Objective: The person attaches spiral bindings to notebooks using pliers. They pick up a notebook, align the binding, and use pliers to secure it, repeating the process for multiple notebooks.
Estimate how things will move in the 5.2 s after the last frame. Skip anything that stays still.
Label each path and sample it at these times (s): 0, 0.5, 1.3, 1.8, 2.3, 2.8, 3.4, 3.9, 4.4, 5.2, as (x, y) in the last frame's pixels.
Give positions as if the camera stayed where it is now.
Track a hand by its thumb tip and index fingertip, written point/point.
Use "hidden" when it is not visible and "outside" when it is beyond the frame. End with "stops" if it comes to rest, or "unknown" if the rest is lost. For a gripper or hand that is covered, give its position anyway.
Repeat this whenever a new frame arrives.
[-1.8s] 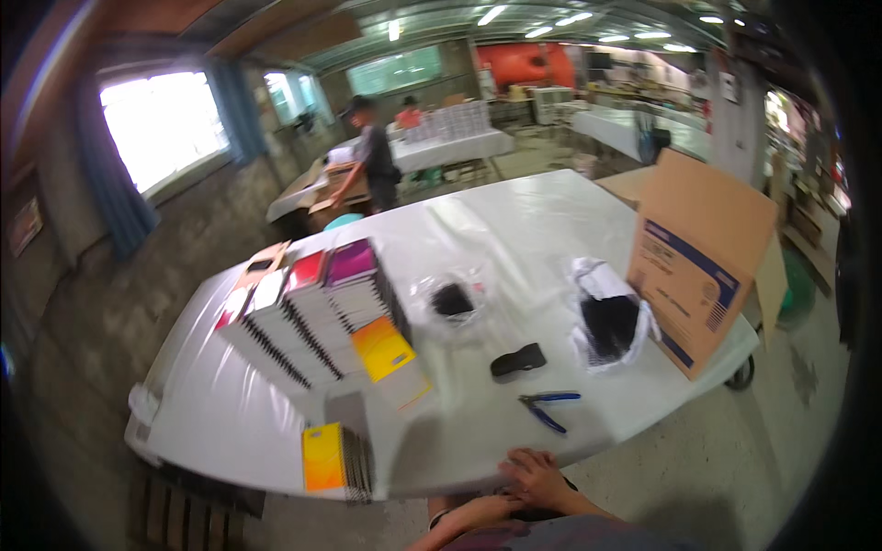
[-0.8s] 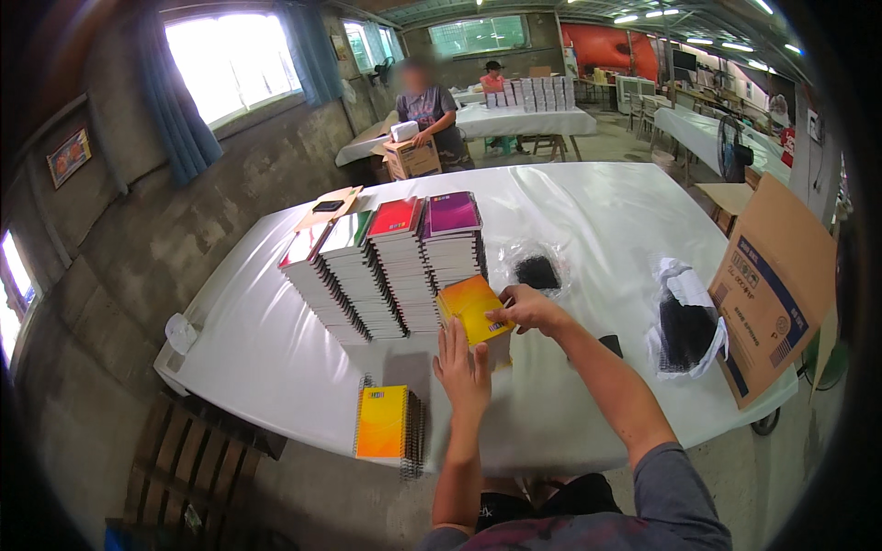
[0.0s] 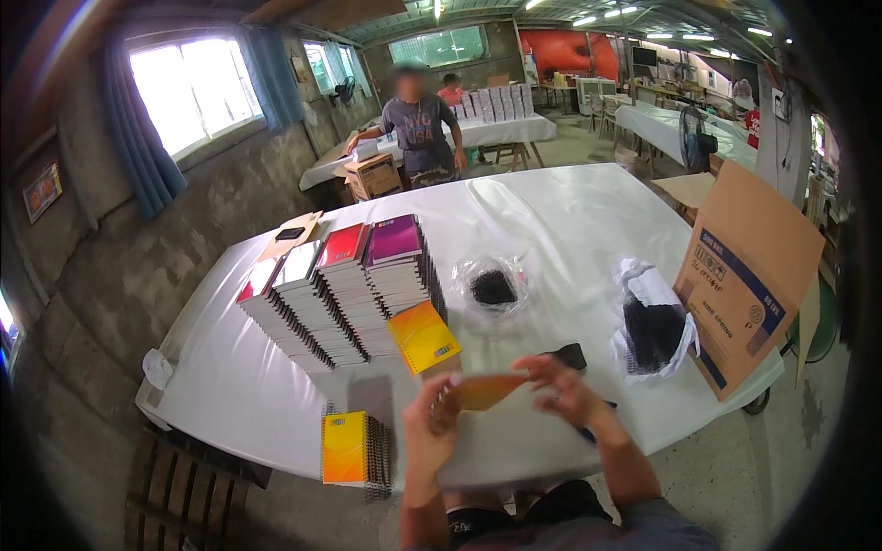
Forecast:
yellow-orange notebook: (485, 391) (498, 439) (501, 438) (503, 434) (502, 439) (499, 439) (497, 437) (501, 440) (499, 443) (496, 447)
black spiral coil: hidden hidden hidden (541, 409) (539, 421) (530, 432) (536, 433) (534, 436) (578, 446) hidden
left hand: (457, 395)/(455, 376) (489, 448)/(513, 422) (532, 433)/(507, 426) (529, 433)/(508, 427) (525, 438)/(503, 432) (525, 438)/(501, 432) (515, 435)/(499, 427) (515, 439)/(499, 427) (506, 442)/(484, 429) (511, 446)/(490, 435)
right hand: (526, 400)/(524, 370) (634, 329)/(639, 308) (647, 295)/(643, 284) (541, 415)/(534, 409) (530, 423)/(525, 416) (530, 433)/(521, 430) (524, 438)/(527, 425) (522, 440)/(527, 430) (507, 438)/(518, 436) (566, 377)/(556, 363)

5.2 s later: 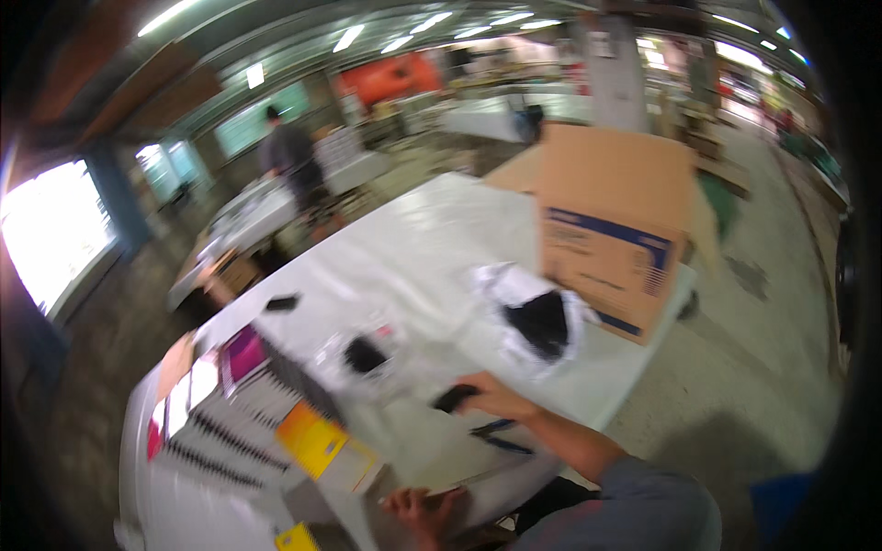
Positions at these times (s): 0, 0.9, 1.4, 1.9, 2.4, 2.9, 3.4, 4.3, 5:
black rubber pad: (455, 398) (460, 473) (445, 463) (423, 469) (430, 442) (436, 418) (441, 396) (452, 397) (452, 397)
black spiral coil: hidden (483, 478) (476, 477) (459, 480) hidden hidden hidden hidden hidden
left hand: (453, 491)/(426, 493) (460, 490)/(433, 493) (454, 485)/(422, 483) (448, 487)/(405, 484) (438, 469)/(387, 459) (443, 463)/(397, 452) (439, 461)/(398, 451) unknown
right hand: (466, 409)/(448, 403) (468, 471)/(448, 472) (456, 458)/(437, 459) (441, 468)/(422, 468) (412, 484)/(401, 477) (404, 498)/(395, 496) (456, 408)/(442, 389) (712, 314)/(788, 303) (502, 440)/(498, 415)

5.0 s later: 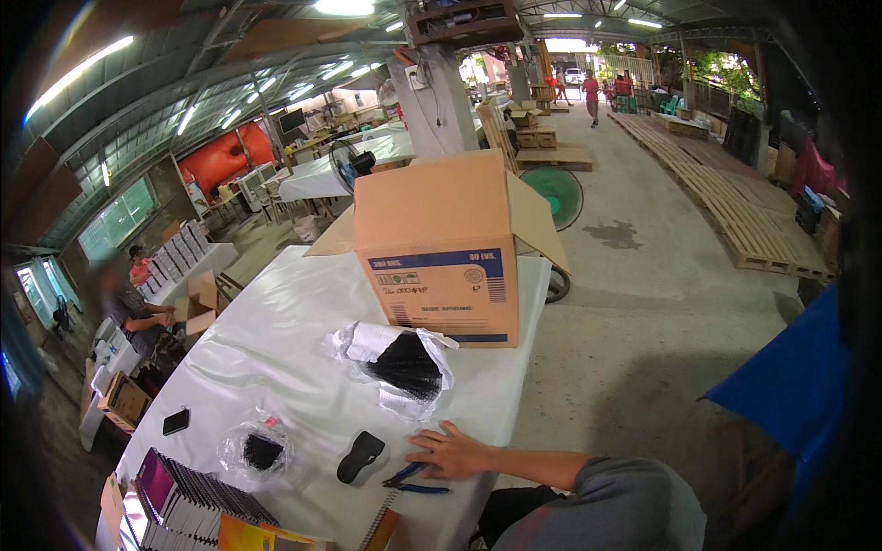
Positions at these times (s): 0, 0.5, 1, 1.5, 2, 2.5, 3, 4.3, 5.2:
yellow-orange notebook: hidden hidden hidden hidden hidden (380, 529) (381, 530) (385, 527) (361, 467)
blue-handled pliers: (408, 481) (408, 481) (408, 481) (418, 478) (416, 466) (434, 438) (434, 435) (420, 435) (430, 489)
black spiral coil: hidden hidden hidden hidden hidden (375, 518) (377, 518) (378, 518) (367, 456)
right hand: (427, 478)/(412, 457) (421, 482)/(403, 460) (416, 474)/(411, 464) (415, 475)/(417, 458) (420, 458)/(420, 449) (437, 415)/(429, 431) (436, 432)/(434, 413) (417, 449)/(417, 431) (449, 487)/(414, 458)

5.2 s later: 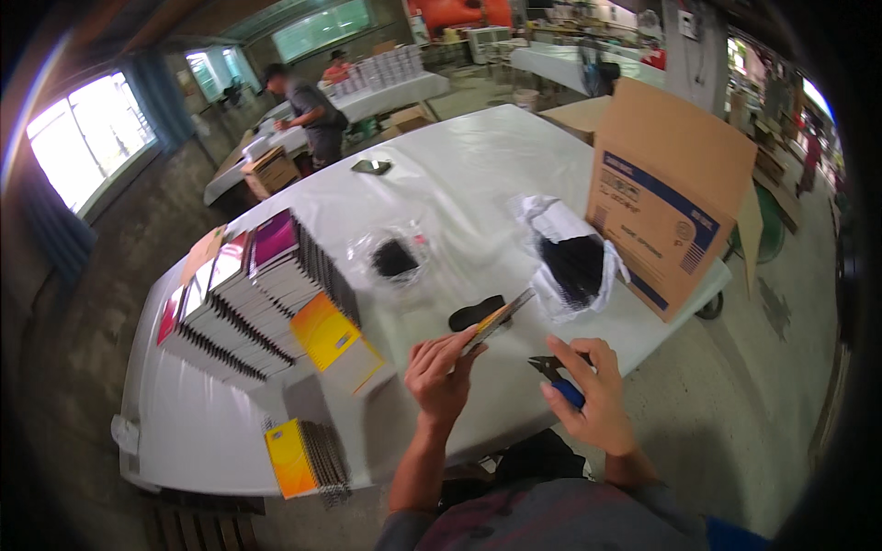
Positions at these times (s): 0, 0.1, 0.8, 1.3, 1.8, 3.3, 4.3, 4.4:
yellow-orange notebook: (488, 325) (484, 330) (471, 328) (473, 328) (440, 404) hidden hidden hidden
blue-handled pliers: (558, 380) (541, 386) (492, 379) (487, 395) (571, 347) (540, 350) stops
black spiral coil: (500, 318) (495, 322) (482, 321) (482, 325) (441, 380) hidden hidden hidden
left hand: (474, 347)/(467, 331) (479, 346)/(470, 330) (460, 353)/(455, 336) (457, 354)/(448, 343) (380, 417)/(374, 405) (408, 403)/(405, 383) (291, 430)/(290, 414) (288, 433)/(286, 417)
right hand: (548, 393)/(549, 345) (536, 400)/(530, 357) (488, 398)/(495, 357) (489, 418)/(475, 393) (519, 378)/(525, 346) (602, 372)/(599, 356) (554, 372)/(549, 361) (553, 372)/(548, 361)

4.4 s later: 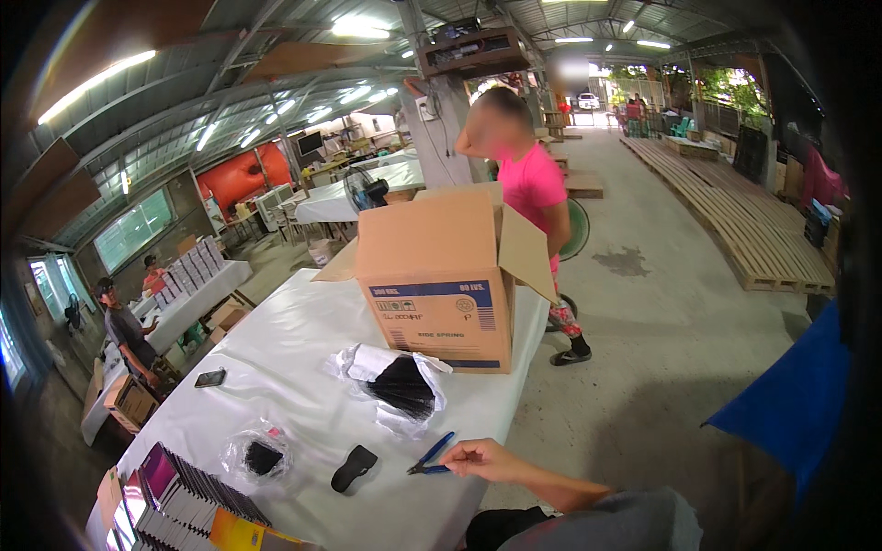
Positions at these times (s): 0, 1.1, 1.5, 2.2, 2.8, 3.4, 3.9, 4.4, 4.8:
yellow-orange notebook: (237, 532) (237, 532) (237, 532) (237, 532) (237, 532) (240, 531) (237, 530) (229, 527) (257, 488)
left hand: outside outside outside outside outside outside (273, 544)/(242, 544) stops
right hand: (449, 469)/(440, 464) (425, 501)/(415, 499) outside outside outside (234, 529)/(227, 491) (254, 543)/(237, 502) (250, 542)/(223, 498) (263, 510)/(254, 467)

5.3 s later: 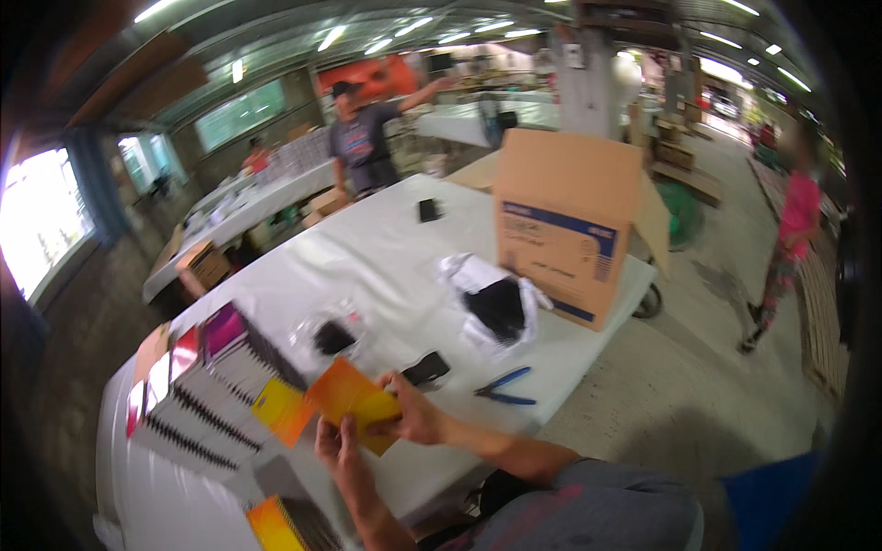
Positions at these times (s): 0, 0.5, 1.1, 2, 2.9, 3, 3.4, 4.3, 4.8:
yellow-orange notebook: (356, 404) (348, 413) (409, 459) (401, 469) (400, 455) (395, 456) (403, 453) (408, 473) (406, 473)
black rubber pad: (425, 371) (425, 371) (425, 371) (425, 371) (425, 371) (425, 371) (425, 371) (432, 398) (425, 451)
black spiral coil: hidden hidden hidden (418, 432) (419, 441) (420, 442) (424, 435) (451, 455) (457, 455)
left hand: (343, 423)/(332, 410) (398, 448)/(383, 443) (417, 446)/(388, 450) (416, 449)/(393, 457) (426, 446)/(402, 449) (421, 444)/(398, 443) (417, 448)/(396, 443) (434, 467)/(408, 471) (430, 470)/(405, 472)
right hand: (368, 434)/(368, 391) (467, 333)/(474, 310) (468, 324)/(465, 307) (421, 435)/(405, 431) (418, 445)/(422, 440) (418, 443)/(427, 433) (421, 439)/(419, 430) (440, 410)/(423, 405) (437, 448)/(418, 453)

